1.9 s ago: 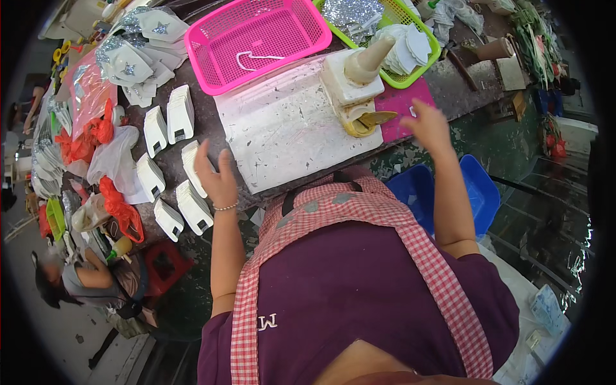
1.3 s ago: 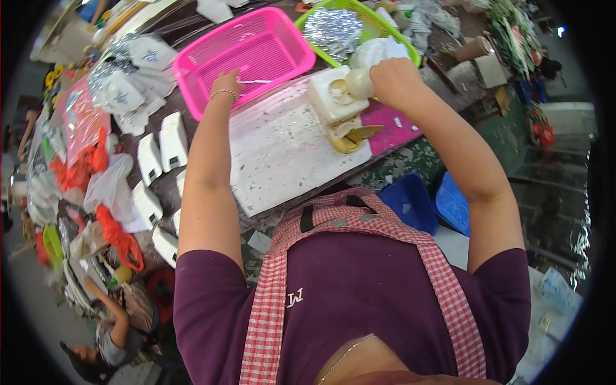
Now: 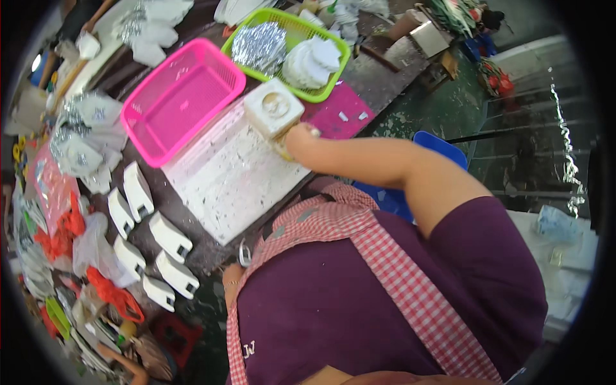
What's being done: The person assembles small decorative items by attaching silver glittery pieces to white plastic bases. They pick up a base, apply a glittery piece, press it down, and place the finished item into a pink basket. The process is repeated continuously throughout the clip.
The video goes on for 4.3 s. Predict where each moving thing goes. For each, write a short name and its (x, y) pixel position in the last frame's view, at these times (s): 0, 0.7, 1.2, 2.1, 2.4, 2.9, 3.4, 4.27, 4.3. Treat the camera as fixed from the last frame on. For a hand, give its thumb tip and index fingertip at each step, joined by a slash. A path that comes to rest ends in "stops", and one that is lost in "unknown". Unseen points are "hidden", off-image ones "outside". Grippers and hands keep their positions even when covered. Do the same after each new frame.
white glue container with handle: (273, 111) (414, 95) (437, 46) stops
green plastic basket: (287, 54) (287, 54) (287, 54) (287, 54) (299, 54) stops
stack of white-backed silver glitter pieces: (311, 64) (311, 64) (311, 64) (311, 64) (311, 64) (309, 75) (311, 74) (329, 55) (330, 56)
left hand: (246, 263)/(242, 263) (255, 231)/(251, 230) (286, 249)/(280, 247) (316, 144)/(314, 150) (347, 174)/(340, 177) (321, 88)/(296, 91) (320, 74)/(272, 93) (335, 58)/(284, 67) (339, 59)/(283, 66)
right hand: (301, 150)/(303, 145) (427, 103)/(425, 105) (443, 37)/(442, 42) (377, 67)/(374, 62) (343, 60)/(336, 45) (314, 70)/(289, 50) (315, 64)/(292, 56) (331, 52)/(308, 29) (334, 52)/(310, 27)

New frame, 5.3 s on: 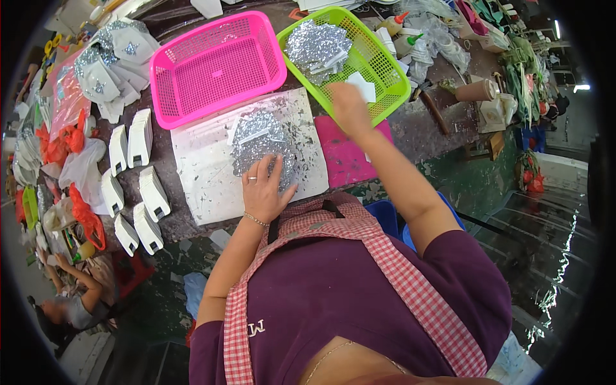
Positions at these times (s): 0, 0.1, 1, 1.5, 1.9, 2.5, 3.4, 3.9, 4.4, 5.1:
green plastic basket: (345, 65) (345, 65) (345, 65) (347, 71) (358, 87) (441, 133) (451, 128) stops
stack of white-backed silver glitter pieces: (262, 146) (260, 145) (265, 153) (256, 149) (253, 151) (259, 154) (302, 145) (343, 93) (352, 92) (353, 90)
white-backed silver glitter piece: (361, 88) (355, 86) (290, 125) hidden hidden hidden hidden hidden hidden hidden
left hand: (290, 185)/(280, 158) (290, 177)/(278, 153) (211, 130)/(235, 127) (239, 143)/(216, 136) (239, 146)/(240, 145) (253, 148)/(239, 141) (301, 147)/(284, 135) (348, 139)/(327, 131) (280, 245)/(273, 243) (276, 233)/(271, 229)
right hand: (336, 100)/(330, 87) (352, 97)/(359, 84) (305, 134)/(298, 117) (364, 105)/(369, 101) (385, 131)/(386, 119) (445, 175)/(446, 169) (319, 148)/(315, 115) (356, 96)/(353, 75) (372, 89)/(370, 63) (397, 84)/(400, 73)

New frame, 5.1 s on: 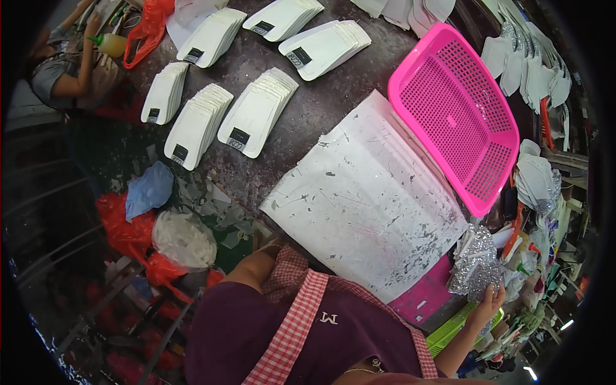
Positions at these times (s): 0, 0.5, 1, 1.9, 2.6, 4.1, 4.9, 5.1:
white-backed silver glitter piece: (484, 280) (437, 275) (423, 240) (425, 233) (393, 259) (436, 258) stops
stack of white bases with black labels: (197, 125) (197, 125) (215, 101) (188, 124) (346, 202) stops
left hand: (275, 241)/(275, 234) (265, 215)/(264, 211) (199, 102)/(190, 75) (188, 133)/(175, 106) (369, 223)/(395, 213) (303, 232)/(308, 219) (332, 253)/(338, 248) (364, 258)/(381, 243)
right hand: (492, 287)/(498, 280) (446, 283)/(455, 271) (432, 256)/(442, 246) (432, 251)/(443, 240) (405, 278)/(414, 269) (396, 293)/(398, 274) (415, 327)/(413, 309) (418, 335)/(420, 324)

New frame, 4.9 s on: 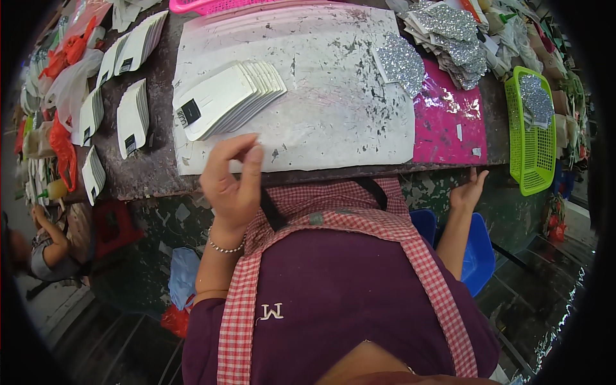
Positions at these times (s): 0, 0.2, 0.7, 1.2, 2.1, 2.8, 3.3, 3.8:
left hand: (256, 149)/(250, 136) (321, 133)/(308, 96) (324, 177)/(330, 133) (276, 165)/(275, 158) (335, 179)/(311, 115) (332, 201)/(322, 140) (363, 169)/(343, 103) (326, 208)/(331, 165)
right hand: (488, 172)/(470, 160) (499, 177)/(490, 167) (448, 120)/(454, 94) (305, 179)/(301, 124) (340, 157)/(333, 122) (320, 118)/(310, 91) (341, 97)/(339, 66) (349, 177)/(347, 128)

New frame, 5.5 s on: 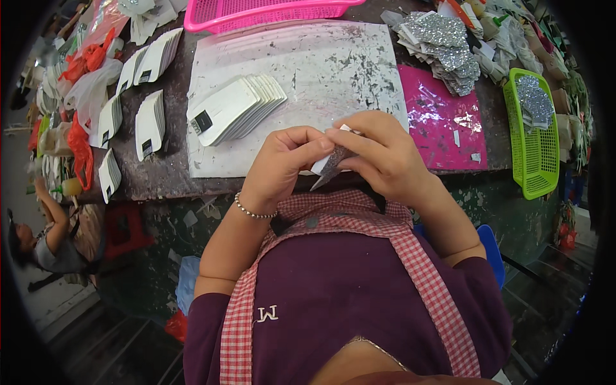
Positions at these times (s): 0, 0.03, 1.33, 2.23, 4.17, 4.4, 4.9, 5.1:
white-backed silver glitter piece: (332, 162) (330, 163) (337, 134) (385, 134) (369, 152) (368, 153) (366, 150) (375, 163)
white base with black label: hidden hidden hidden (230, 130) (310, 144) (309, 144) (319, 148) (326, 148)
left hand: (323, 142)/(330, 147) (322, 144)/(328, 149) (324, 150)/(319, 143) (219, 120)/(214, 118) (316, 173)/(338, 149) (313, 176)/(347, 156) (331, 157)/(333, 108) (338, 169)/(355, 127)
right hand: (351, 164)/(336, 131) (348, 169)/(332, 139) (378, 147)/(349, 95) (388, 126)/(384, 107) (363, 150)/(362, 138) (363, 152)/(369, 143) (363, 152)/(368, 135) (368, 162)/(367, 150)

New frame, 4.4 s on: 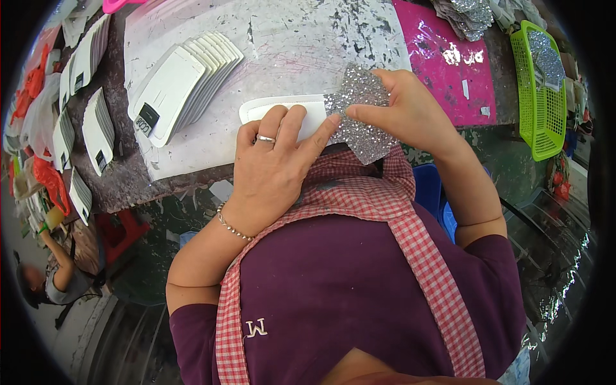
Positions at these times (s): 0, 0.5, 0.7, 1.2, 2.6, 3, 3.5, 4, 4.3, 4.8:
white-backed silver glitter piece: (362, 113) (362, 115) (378, 138) (346, 33) outside stops
white base with black label: (283, 115) (296, 126) (306, 127) (335, 132) (395, 47) stops
white-backed silver glitter piece: hidden hidden hidden hidden outside (334, 134) (321, 167) (335, 177) (314, 111) (341, 97)
left hand: (295, 149)/(335, 120) (315, 125)/(310, 61) (326, 145)/(347, 90) (332, 76)/(317, 88) (359, 55)/(359, 32) (317, 90)/(329, 100) (316, 138)/(329, 146) (315, 163)/(318, 141) (288, 136)/(283, 119) (174, 85)/(155, 66)
right hand: (356, 112)/(362, 98) (359, 119)/(364, 95) (368, 136)/(367, 121) (367, 93)/(351, 76) outside (358, 106)/(347, 66) (351, 172)/(348, 173) (347, 162)/(342, 152) (351, 135)/(346, 25) (338, 95)/(331, 69)

